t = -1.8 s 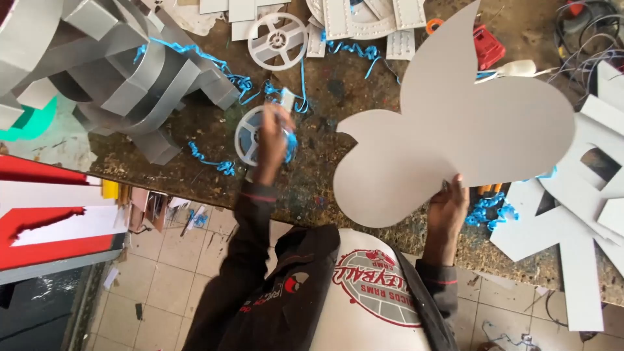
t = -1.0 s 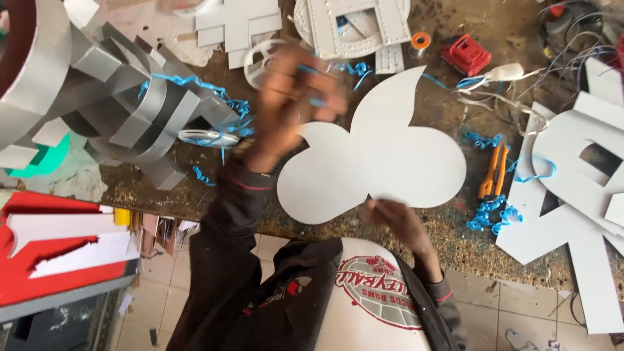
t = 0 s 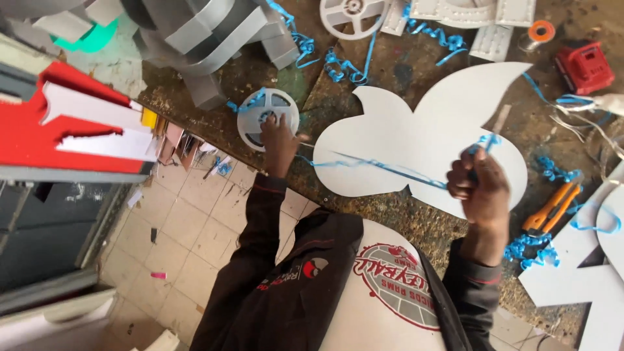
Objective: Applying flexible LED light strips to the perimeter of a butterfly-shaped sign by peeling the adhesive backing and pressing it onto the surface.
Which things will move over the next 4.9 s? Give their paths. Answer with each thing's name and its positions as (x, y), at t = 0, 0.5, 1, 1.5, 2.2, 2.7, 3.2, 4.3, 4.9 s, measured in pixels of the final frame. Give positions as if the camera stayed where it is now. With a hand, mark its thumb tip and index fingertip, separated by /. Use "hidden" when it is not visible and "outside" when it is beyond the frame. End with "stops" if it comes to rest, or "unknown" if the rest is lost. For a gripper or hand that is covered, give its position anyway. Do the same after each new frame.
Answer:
plastic reel with blue-backed LED strip: (268, 119) (301, 134) (303, 113) (352, 145) (342, 44) (303, 17) outside outside outside
white flexible LED strip: (409, 172) (450, 173) (449, 154) (468, 168) (382, 144) (473, 179) (487, 178) (382, 144) (413, 158)
long blue backing ribbon: (366, 162) (424, 189) (423, 156) (385, 167) stops
left hand: (303, 134)/(284, 119) (309, 161)/(300, 130) (284, 131)/(288, 115) (316, 100)/(307, 112) (312, 47)/(311, 43) (283, 20)/(283, 10) outside (306, 106)/(313, 100) (367, 128)/(373, 134)
right hand: (485, 152)/(469, 167) outside (590, 212)/(587, 205) (374, 145)/(391, 99) (444, 213)/(426, 210) (612, 295)/(563, 277) outside/(620, 339) (457, 216)/(450, 207) (479, 211)/(464, 211)

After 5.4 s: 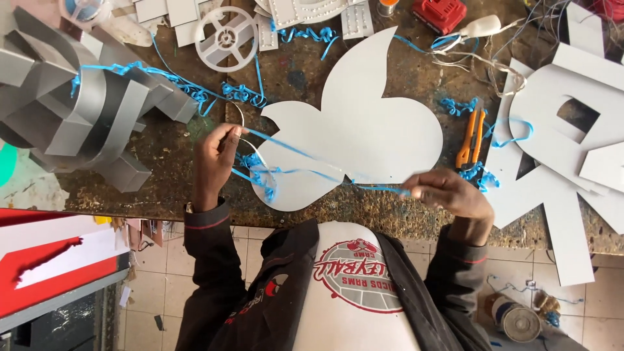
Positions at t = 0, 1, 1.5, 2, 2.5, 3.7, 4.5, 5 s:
white flexible LED strip: (283, 148) (187, 118) (183, 133) (231, 147) (227, 144) (268, 152) (273, 159) (277, 165)
long blue backing ribbon: (307, 174) (321, 164) (418, 149) (407, 144) (424, 130) hidden hidden hidden
curly bunch of blue backing ribbon: (478, 176) (478, 176) (478, 176) (430, 194) (437, 127) outside outside outside
left hand: (236, 131)/(247, 133) (179, 112)/(172, 70) (168, 107)/(145, 65) (219, 106)/(234, 105) (227, 136)/(229, 102) (299, 128)/(312, 121) (329, 155)/(334, 143) (329, 167)/(334, 174)
right hand: (412, 189)/(402, 198) (275, 202)/(260, 180) (525, 139)/(524, 129) (421, 188)/(430, 186) (461, 104)/(461, 93) outside (348, 122)/(337, 126) (344, 143)/(327, 147)

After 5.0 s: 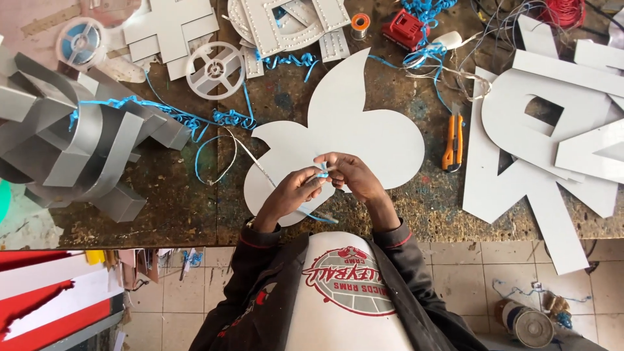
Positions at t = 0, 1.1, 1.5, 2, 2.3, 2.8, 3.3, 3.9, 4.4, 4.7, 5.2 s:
white flexible LED strip: (271, 180) (272, 187) (281, 192) (193, 193) (235, 150) (248, 191) (342, 144) (328, 81) (328, 78) stops
left hand: (321, 178)/(326, 184) (299, 183)/(313, 173) (300, 172)/(305, 165) (61, 186)/(42, 177) (227, 158)/(231, 150) (323, 174)/(331, 165) (330, 158)/(336, 156) (319, 90)/(324, 97) (320, 82)/(326, 89) (317, 82)/(324, 88) (313, 80)/(321, 86)
right hand: (332, 155)/(317, 160) (325, 180)/(324, 182) (323, 192)/(320, 195) (350, 211)/(349, 216) (369, 180)/(362, 182) (339, 167)/(332, 175) (381, 106)/(375, 104) (358, 55)/(355, 60) (357, 47)/(355, 53) stops

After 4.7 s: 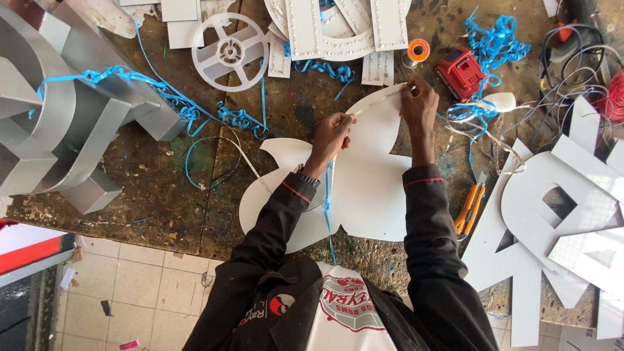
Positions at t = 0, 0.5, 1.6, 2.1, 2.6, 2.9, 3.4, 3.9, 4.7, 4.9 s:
white flexible LED strip: (361, 111) (359, 110) (359, 112) (357, 117) (357, 119) (353, 121) (341, 144) (334, 155) (341, 155) (339, 160)
left hand: (352, 116)/(357, 123) (349, 117)/(354, 122) (349, 118)/(353, 126) (350, 118)/(354, 124) (352, 122)/(354, 127) (354, 124)/(354, 130) (341, 146)/(341, 152) (326, 170)/(328, 174) (337, 169)/(339, 180) (337, 175)/(337, 188)
right hand: (404, 88)/(401, 92) (404, 86)/(402, 89) (404, 86)/(412, 89) (383, 118)/(385, 101) (363, 121)/(373, 101) (359, 126)/(359, 108) (362, 125)/(360, 108) (361, 128)/(355, 110) stops

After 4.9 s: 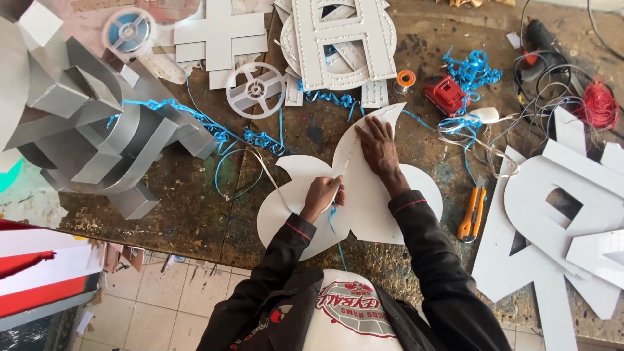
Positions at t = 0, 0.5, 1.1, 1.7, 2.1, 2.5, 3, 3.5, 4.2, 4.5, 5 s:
white flexible LED strip: (345, 166) (343, 171) (346, 171) (342, 197) (318, 206) (335, 201) (325, 192) (360, 198) (354, 194) (348, 188) (349, 182)
left hand: (343, 177)/(345, 191) (342, 179)/(346, 192) (346, 182)/(346, 199) (338, 221)/(334, 234) (264, 259)/(260, 266) (266, 251)/(254, 253) (225, 183)/(240, 177) (359, 204)/(348, 203) (346, 198)/(341, 196) (340, 191)/(342, 189) (341, 178)/(343, 178)
right hand: (361, 139)/(354, 126) (357, 144)/(355, 124) (345, 163)/(345, 143) (343, 180)/(342, 158) (345, 182)/(342, 162) (347, 197)/(345, 176) (355, 203)/(355, 182) (359, 203)/(360, 180) (361, 201)/(356, 188) (355, 189)/(356, 186) (352, 184)/(357, 186)

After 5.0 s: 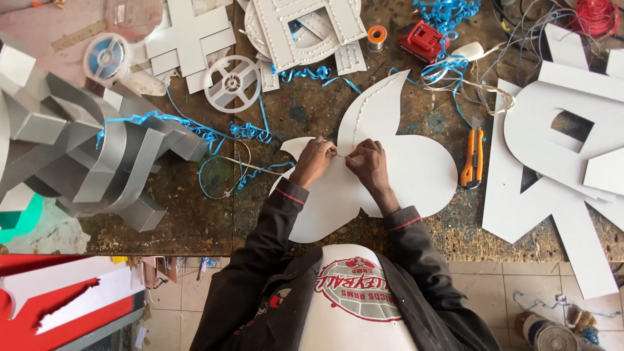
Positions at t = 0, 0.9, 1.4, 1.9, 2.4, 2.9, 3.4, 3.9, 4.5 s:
white flexible LED strip: (341, 156) (337, 153) (336, 154) (336, 151) (336, 151) (335, 150) (326, 149) stops
left hand: (332, 154)/(334, 153) (324, 151)/(324, 147) (323, 153)/(323, 143) (327, 147)/(324, 147) (328, 146)/(325, 145) (326, 145)/(315, 134) (301, 139)/(303, 138) (306, 142)/(307, 142) (308, 143)/(303, 147)

